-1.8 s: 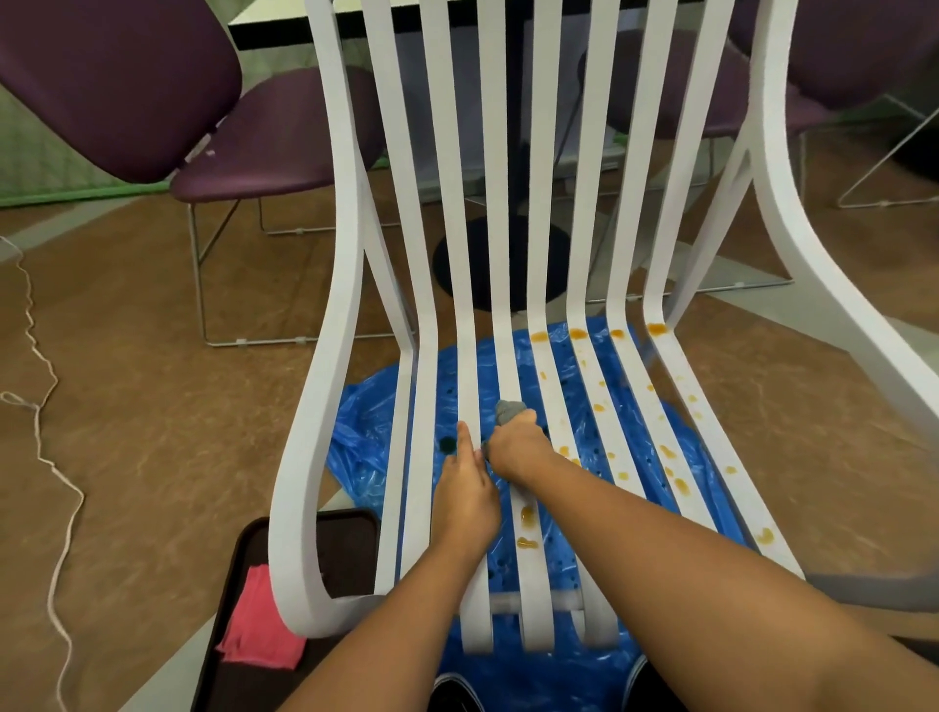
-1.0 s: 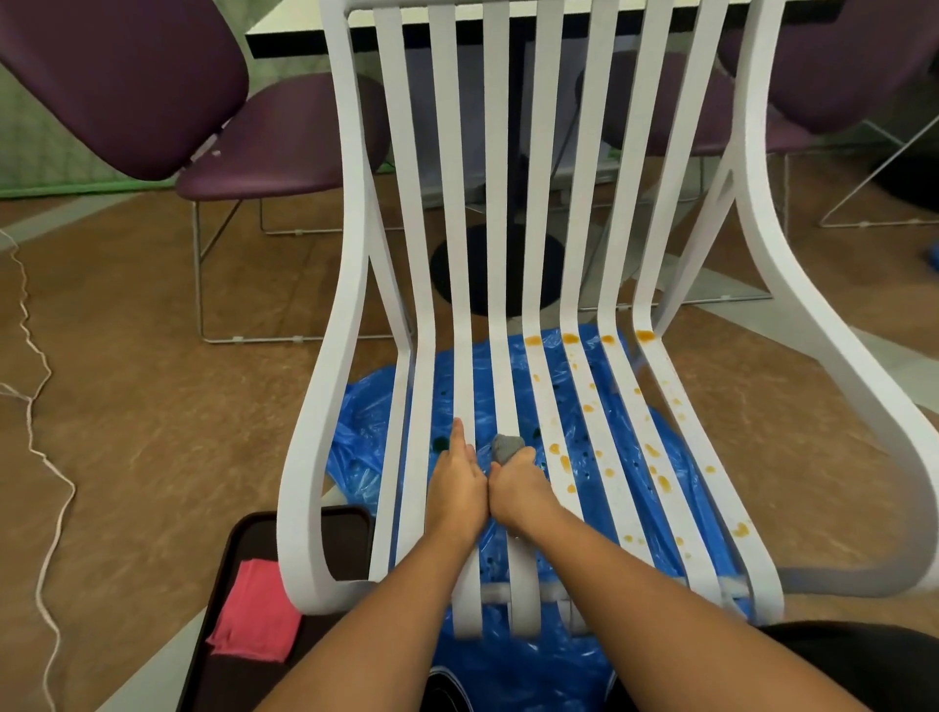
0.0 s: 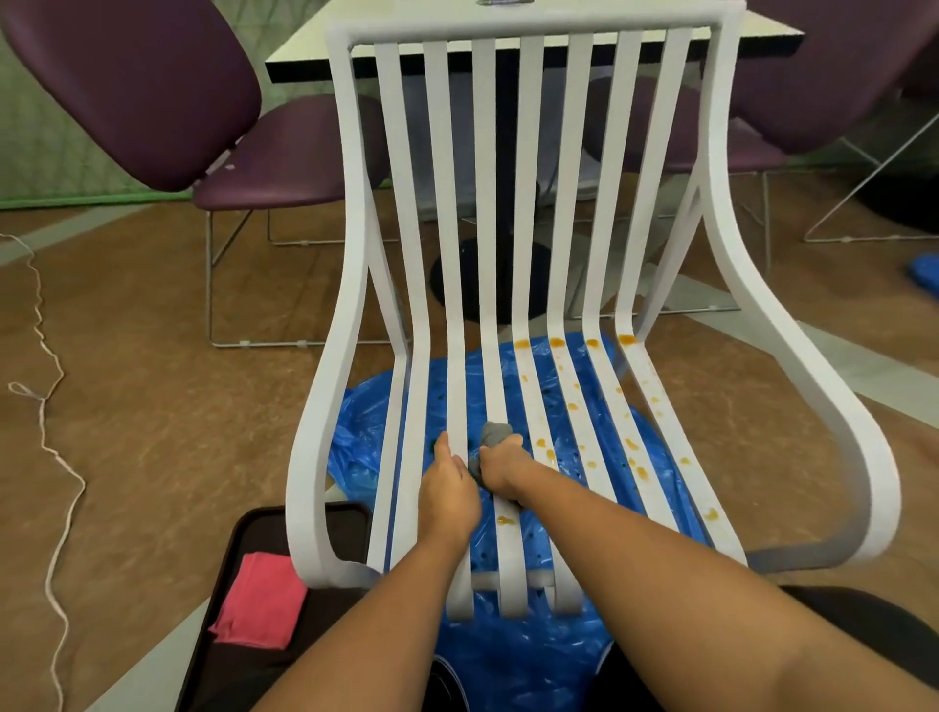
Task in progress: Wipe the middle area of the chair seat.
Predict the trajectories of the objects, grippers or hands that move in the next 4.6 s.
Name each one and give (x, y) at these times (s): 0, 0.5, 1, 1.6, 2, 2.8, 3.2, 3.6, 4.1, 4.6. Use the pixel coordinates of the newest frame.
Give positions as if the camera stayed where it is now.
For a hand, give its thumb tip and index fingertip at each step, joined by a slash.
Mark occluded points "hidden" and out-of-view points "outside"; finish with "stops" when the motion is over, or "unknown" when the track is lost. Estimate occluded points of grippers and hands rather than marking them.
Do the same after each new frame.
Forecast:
gray cleaning cloth: (494, 436) (489, 465) (495, 434) (492, 426) (494, 428) (499, 490) (499, 516) (497, 498) (497, 491) (497, 499)
left hand: (452, 454)/(438, 429) (454, 498)/(450, 515) (458, 461)/(452, 477) (457, 451)/(457, 470) (444, 450)/(454, 470) (445, 450)/(457, 471) (445, 448)/(457, 470) stops
right hand: (485, 452)/(506, 447) (478, 479)/(500, 480) (481, 452)/(505, 448) (479, 447)/(502, 439) (483, 439)/(501, 444) (489, 499)/(502, 508) (495, 519)/(496, 542) (507, 509)/(499, 539) (505, 494)/(498, 526) (499, 502)/(496, 528)

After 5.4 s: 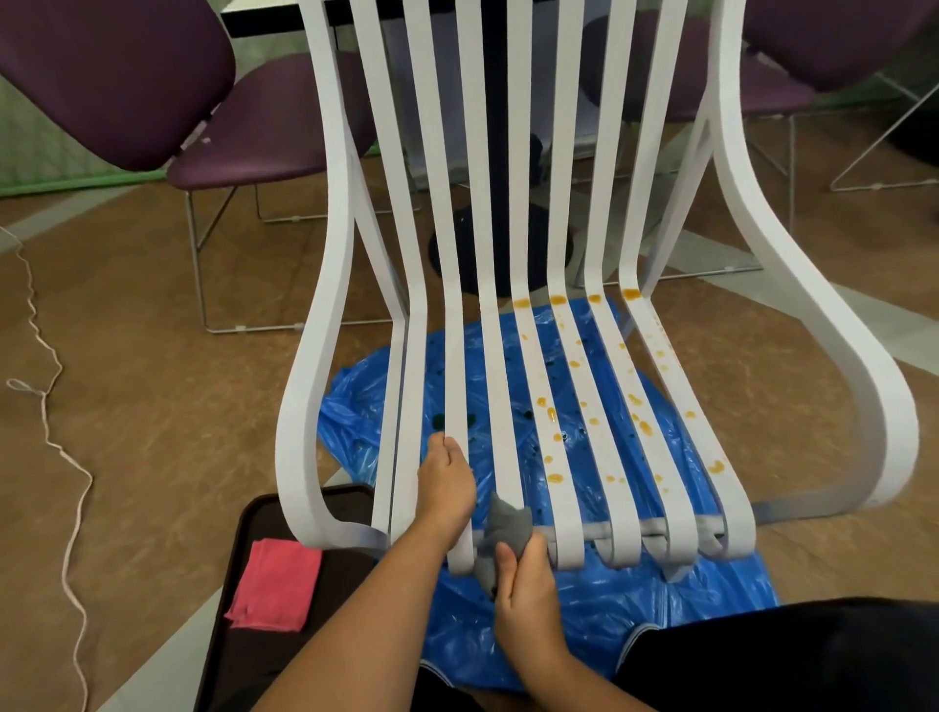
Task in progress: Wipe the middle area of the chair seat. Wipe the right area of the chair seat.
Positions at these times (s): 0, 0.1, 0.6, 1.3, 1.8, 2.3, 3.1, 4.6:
gray cleaning cloth: (505, 529) (508, 551) (505, 568) (500, 416) (490, 339) (485, 296) (496, 391) (527, 417)
left hand: (447, 436)/(466, 454) (448, 437)/(468, 452) (446, 437)/(466, 452) (449, 435)/(466, 454) (455, 452)/(459, 456) (451, 435)/(463, 449) (445, 436)/(461, 460) (505, 368)/(508, 364)
right hand: (504, 543)/(501, 552) (500, 568)/(502, 550) (496, 564)/(509, 546) (504, 418)/(502, 441) (481, 372)/(505, 352) (475, 322)/(490, 310) (487, 421)/(522, 375) (520, 382)/(539, 369)

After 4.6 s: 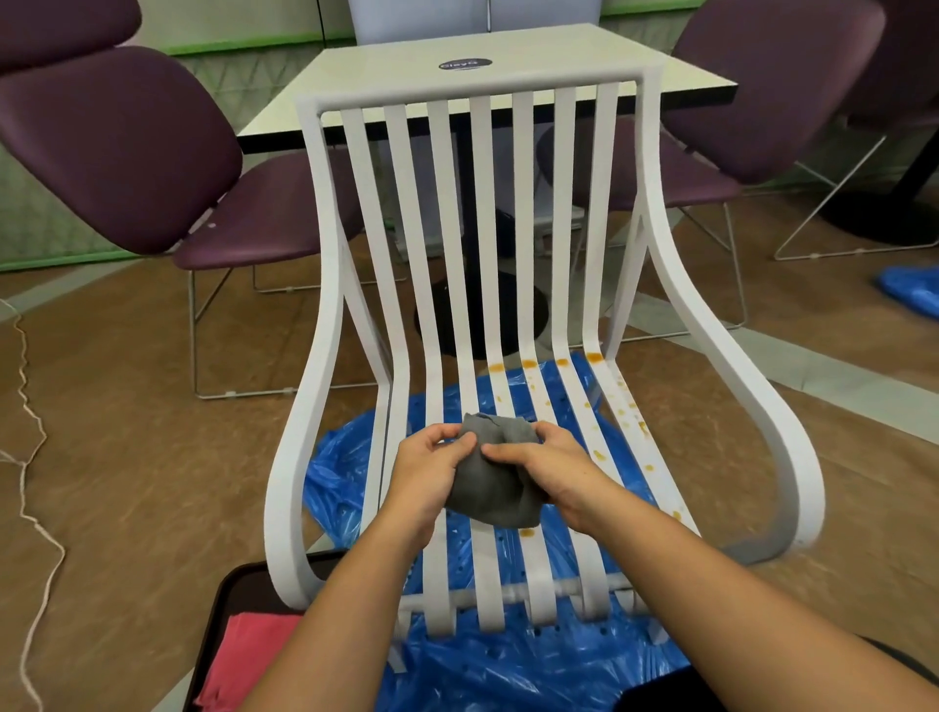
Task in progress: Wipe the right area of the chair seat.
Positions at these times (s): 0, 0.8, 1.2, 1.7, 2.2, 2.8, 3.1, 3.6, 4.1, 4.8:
gray cleaning cloth: (493, 476) (498, 445) (509, 436) (492, 444) (485, 356) (481, 364) (480, 368) (486, 362) (486, 377) (487, 381)
left hand: (472, 431)/(476, 427) (484, 415)/(508, 434) (481, 404)/(484, 398) (477, 394)/(476, 399) (476, 433)/(471, 420) (476, 432)/(470, 414) stops
right hand: (484, 444)/(503, 431) (490, 403)/(481, 411) (508, 389)/(493, 397) (494, 406)/(469, 417) (482, 313)/(477, 327) (467, 369)/(469, 351) (484, 380)/(510, 367) (490, 370)/(508, 366) (488, 388)/(498, 382) (493, 413)/(510, 356)

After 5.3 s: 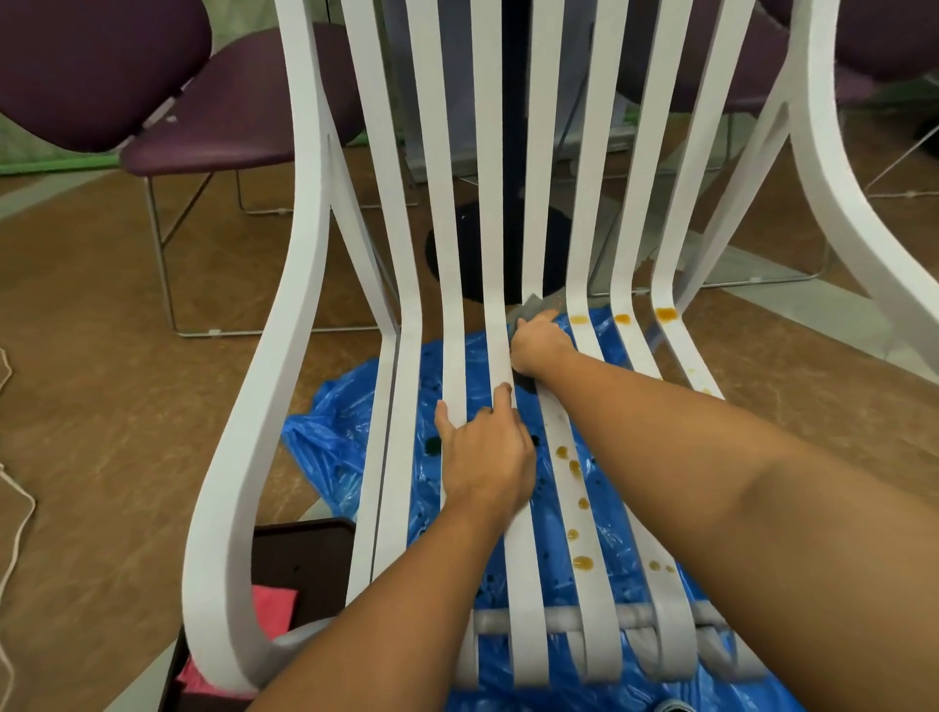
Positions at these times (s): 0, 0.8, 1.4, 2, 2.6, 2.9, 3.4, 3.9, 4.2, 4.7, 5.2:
gray cleaning cloth: (525, 311) (525, 360) (529, 364) (536, 388) (542, 395) (543, 395) (565, 492) (552, 414) (552, 421) (572, 564) (593, 630)
left hand: (508, 413)/(501, 382) (504, 430)/(501, 388) (504, 438)/(501, 385) (508, 439)/(504, 388) (503, 416)/(505, 385) (499, 413)/(503, 387) (501, 433)/(503, 389) (504, 414)/(506, 387) (515, 416)/(507, 389) (502, 433)/(506, 391) (501, 433)/(504, 392)
right hand: (522, 346)/(544, 310) (531, 377)/(552, 354) (532, 384)/(554, 363) (550, 379)/(557, 390) (555, 391)/(557, 407) (555, 395)/(557, 406) (576, 492)/(570, 513) (566, 413)/(561, 426) (564, 418)/(560, 437) (593, 552)/(588, 538) (618, 624)/(616, 579)

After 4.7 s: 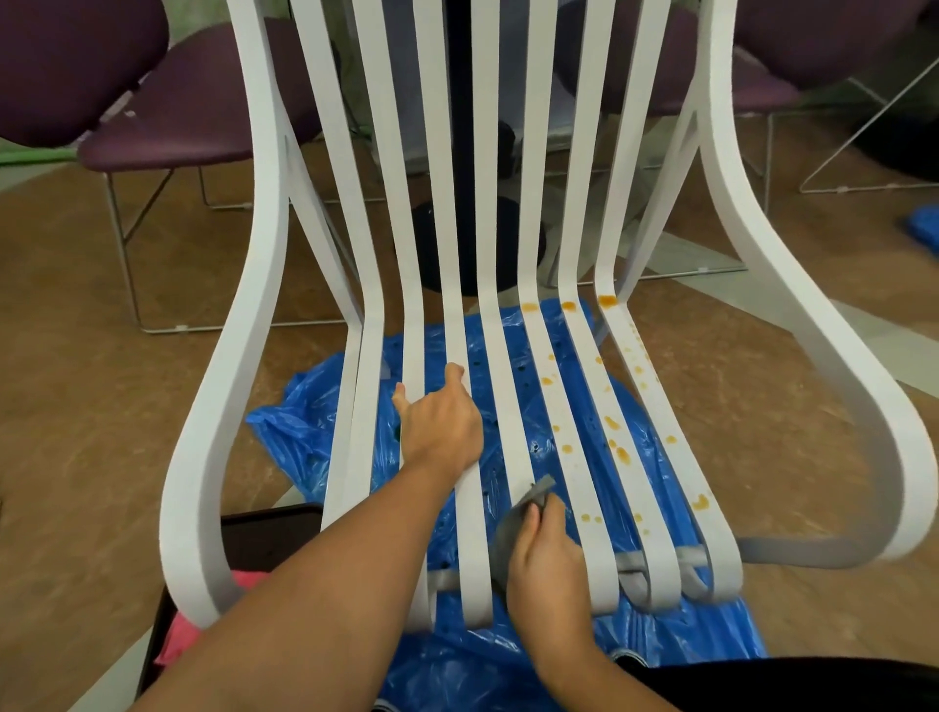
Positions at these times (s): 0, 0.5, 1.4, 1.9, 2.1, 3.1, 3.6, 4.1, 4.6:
gray cleaning cloth: (515, 520) (532, 574) (491, 321) (487, 294) (490, 311) (532, 584) (514, 477) (490, 331) (483, 292)
right hand: (532, 508)/(530, 498) (553, 567)/(553, 531) (489, 347)/(504, 334) (487, 328)/(501, 304) (489, 333)/(506, 321) (540, 592)/(548, 542) (523, 475)/(515, 500) (494, 351)/(502, 350) (485, 323)/(501, 307)

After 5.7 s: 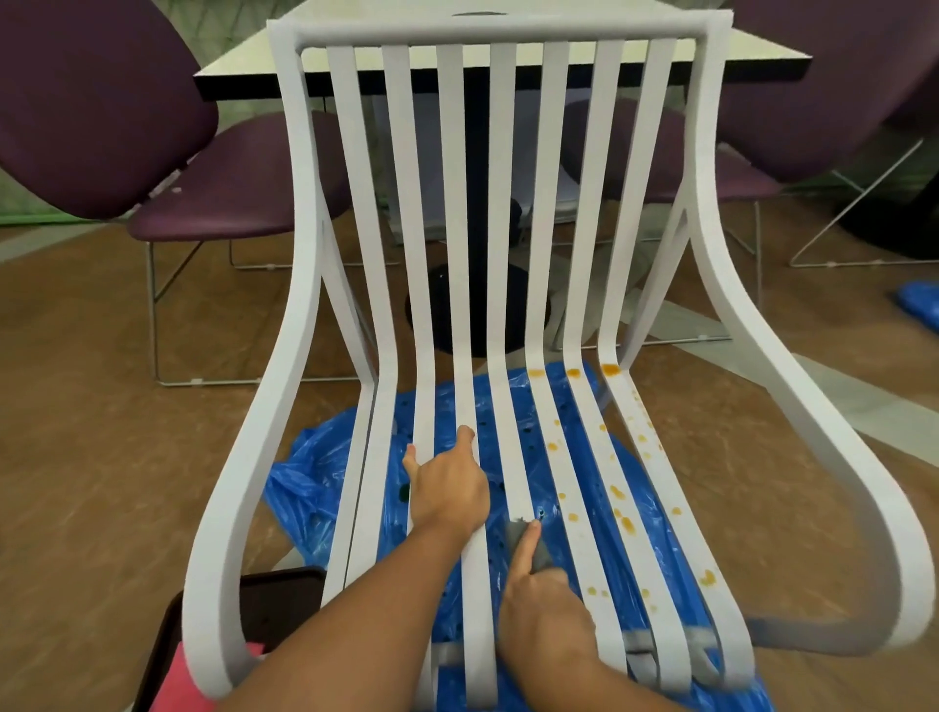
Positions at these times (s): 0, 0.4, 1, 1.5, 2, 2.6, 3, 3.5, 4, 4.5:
gray cleaning cloth: (524, 542) (569, 592) (595, 455) (596, 415) (561, 373) (537, 430) (526, 403) (529, 414) (544, 390) (531, 407)
right hand: (516, 584)/(518, 519) (531, 521)/(538, 530) (589, 421)/(573, 422) (614, 429)/(596, 394) (575, 394)/(563, 364) (543, 373)/(528, 396) (529, 378)/(535, 363) (536, 377)/(540, 357) (526, 397)/(548, 396) (531, 371)/(536, 361)

